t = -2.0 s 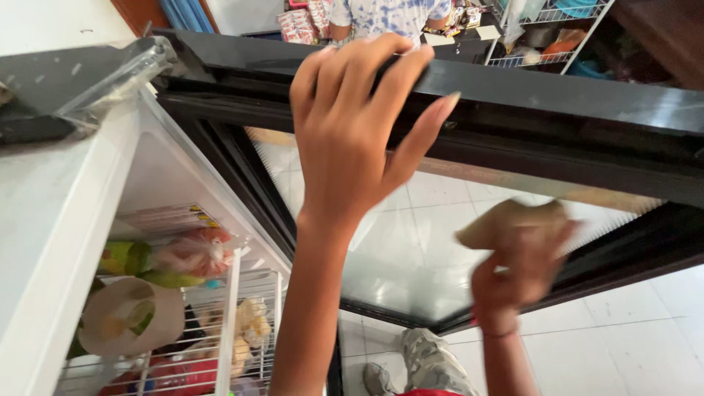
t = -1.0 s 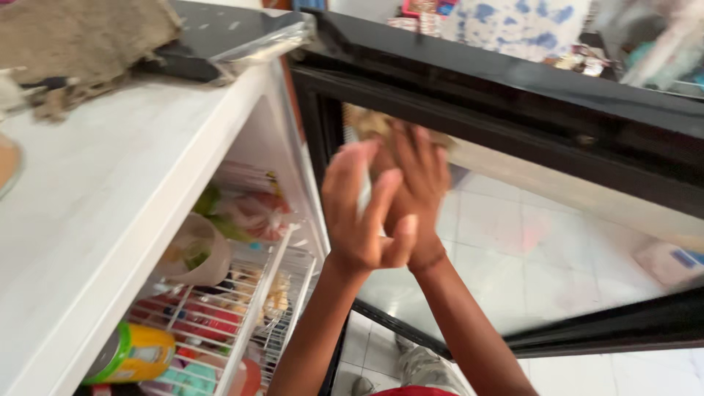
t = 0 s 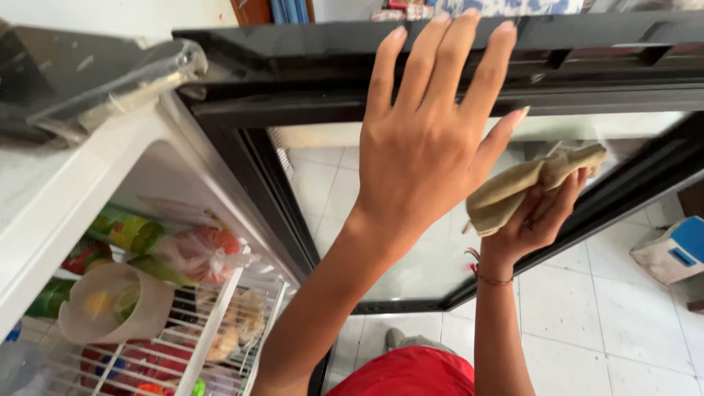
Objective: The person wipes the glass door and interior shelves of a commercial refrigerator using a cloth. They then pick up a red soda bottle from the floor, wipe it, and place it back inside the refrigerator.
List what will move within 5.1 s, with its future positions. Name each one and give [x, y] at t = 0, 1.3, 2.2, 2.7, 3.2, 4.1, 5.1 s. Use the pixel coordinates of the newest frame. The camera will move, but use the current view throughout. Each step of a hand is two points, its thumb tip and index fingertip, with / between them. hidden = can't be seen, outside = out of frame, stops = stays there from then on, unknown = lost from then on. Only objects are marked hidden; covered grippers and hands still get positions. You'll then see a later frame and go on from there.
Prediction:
beige wiping cloth: [528, 187] [520, 250] [607, 289] [656, 312] [505, 278] [642, 280] [605, 175]
black-framed glass refrigerator door: [429, 198] [478, 245] [486, 293] [490, 293] [486, 288] [462, 247] [481, 190]
left hand: [515, 107]/[505, 27] [528, 137]/[499, 83] [507, 177]/[490, 119] [506, 181]/[488, 126] [494, 177]/[495, 121] [478, 207]/[477, 159] [535, 155]/[543, 122]
right hand: [541, 190]/[574, 170] [508, 254]/[524, 239] [548, 286]/[553, 278] [564, 289]/[561, 279] [490, 296]/[473, 275] [597, 290]/[655, 290] [589, 186]/[638, 174]

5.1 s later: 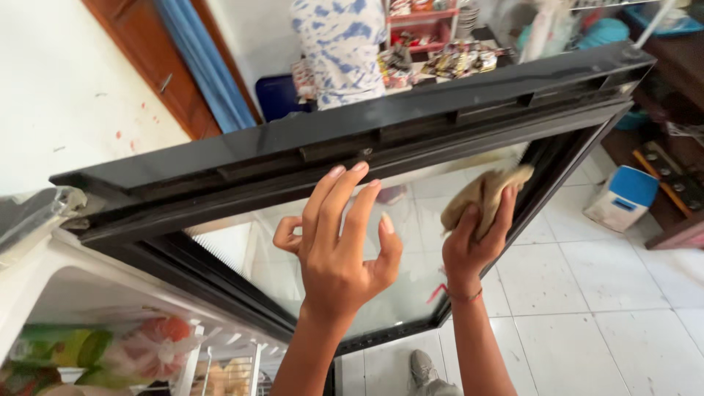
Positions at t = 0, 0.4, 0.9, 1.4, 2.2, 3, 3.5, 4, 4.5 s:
beige wiping cloth: [484, 198] [480, 156] [416, 175] [394, 175] [239, 263] [235, 260] [240, 234] [308, 131] [330, 171]
black-framed glass refrigerator door: [368, 242] [366, 232] [377, 226] [357, 229] [290, 219] [282, 195] [284, 187] [283, 166] [302, 192]
left hand: [378, 214]/[373, 188] [386, 194]/[379, 176] [390, 194]/[377, 172] [297, 249]/[260, 224] [154, 286]/[124, 280] [165, 255]/[136, 268] [164, 240]/[151, 255] [168, 236]/[157, 246] [178, 254]/[166, 263]
right hand: [476, 209]/[506, 192] [471, 173]/[500, 148] [405, 205]/[417, 179] [385, 206]/[386, 186] [237, 282]/[244, 248] [232, 262]/[222, 238] [244, 233]/[241, 205] [300, 117]/[257, 111] [324, 149]/[279, 127]

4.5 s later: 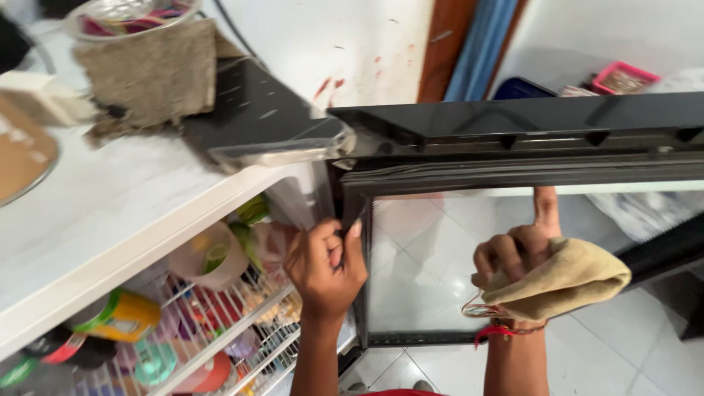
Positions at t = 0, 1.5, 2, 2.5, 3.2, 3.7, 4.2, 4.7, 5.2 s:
beige wiping cloth: [559, 279] hidden outside outside outside outside [285, 391] [248, 302] [249, 286]
black-framed glass refrigerator door: [495, 253] [505, 313] [507, 332] [492, 334] [485, 331] [468, 324] stops
left hand: [353, 222]/[341, 225] [608, 378]/[675, 371] outside outside outside outside outside [163, 364]/[159, 345] [163, 353]/[160, 350]
right hand: [579, 254]/[544, 181] [516, 354]/[563, 361] outside outside outside outside outside/[302, 373] [249, 307]/[236, 299] [242, 299]/[235, 299]

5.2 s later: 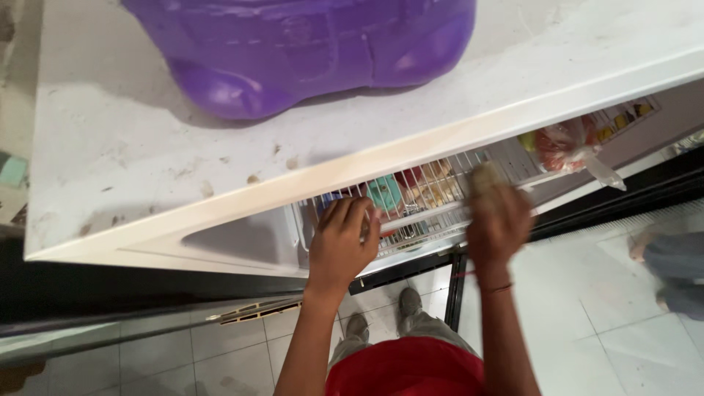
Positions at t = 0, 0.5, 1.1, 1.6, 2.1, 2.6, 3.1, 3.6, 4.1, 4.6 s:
beige wiping cloth: [487, 192] [424, 212] [392, 235] [420, 231] [302, 241] [280, 256] [242, 275] [411, 251] [500, 133] outside
left hand: [376, 213]/[370, 209] [351, 196]/[350, 208] [335, 206]/[337, 215] [338, 205]/[333, 212] [254, 300]/[247, 292] [212, 304]/[201, 287] [209, 315]/[182, 267] [233, 335]/[190, 269] [306, 334]/[254, 271] [607, 298]/[689, 218]
right hand: [468, 200]/[465, 198] [416, 227]/[414, 222] [391, 253]/[386, 251] [428, 242]/[439, 211] [310, 248]/[314, 209] [265, 266]/[270, 240] [237, 294]/[244, 259] [338, 237]/[360, 237] [448, 138]/[448, 140] outside

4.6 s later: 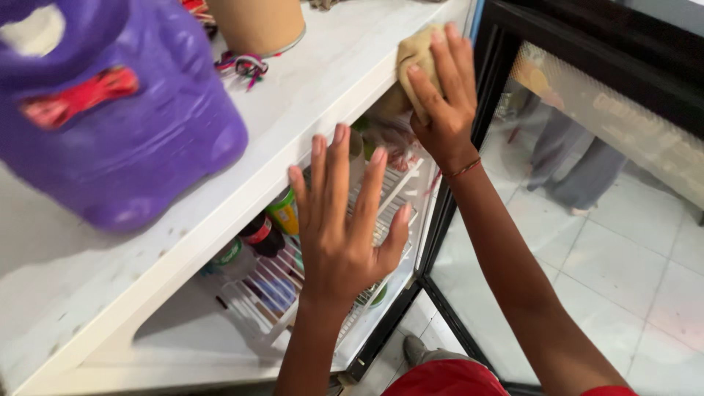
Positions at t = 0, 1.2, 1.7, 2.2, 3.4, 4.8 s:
beige wiping cloth: [420, 68] [394, 227] [386, 228] [375, 249] [387, 235] [394, 241]
left hand: [400, 205]/[373, 152] [370, 230]/[365, 208] [377, 231]/[359, 210] [373, 247]/[351, 216] [362, 249]/[357, 226] [381, 263]/[369, 238]
right hand: [418, 79]/[413, 66] [400, 217]/[393, 210] [389, 245]/[385, 221] [361, 276]/[368, 258] [381, 230]/[388, 222] [389, 233]/[397, 223]

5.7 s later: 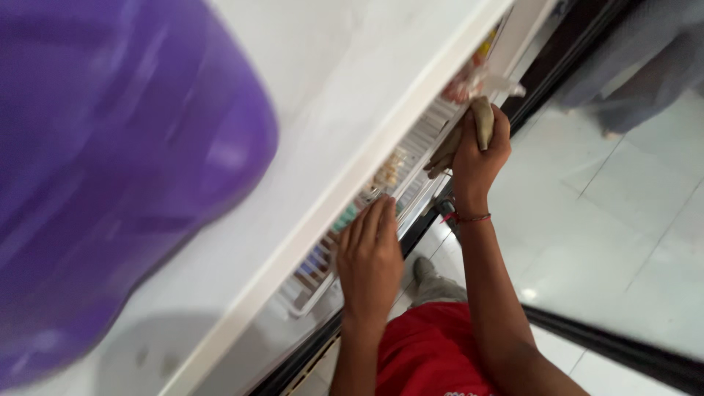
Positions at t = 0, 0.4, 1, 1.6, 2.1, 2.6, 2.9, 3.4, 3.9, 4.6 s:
beige wiping cloth: [468, 132] [386, 231] [331, 286] [443, 164] [437, 189] [317, 305] [358, 303] [450, 163] [431, 190] [359, 272]
left hand: [394, 224]/[390, 202] [355, 336]/[340, 301] [387, 356]/[393, 329] [378, 255]/[361, 227] [375, 314]/[342, 285] [352, 385]/[313, 341] [365, 376]/[341, 337] [418, 262]/[403, 236] [404, 276]/[384, 251] [385, 318]/[365, 288]
right hand: [472, 117]/[477, 105] [381, 220]/[396, 209] [327, 300]/[337, 280] [443, 158]/[452, 142] [429, 178]/[439, 165] [309, 330]/[310, 306] [363, 304]/[361, 282] [447, 165]/[457, 147] [426, 206]/[420, 182] [362, 293]/[355, 271]

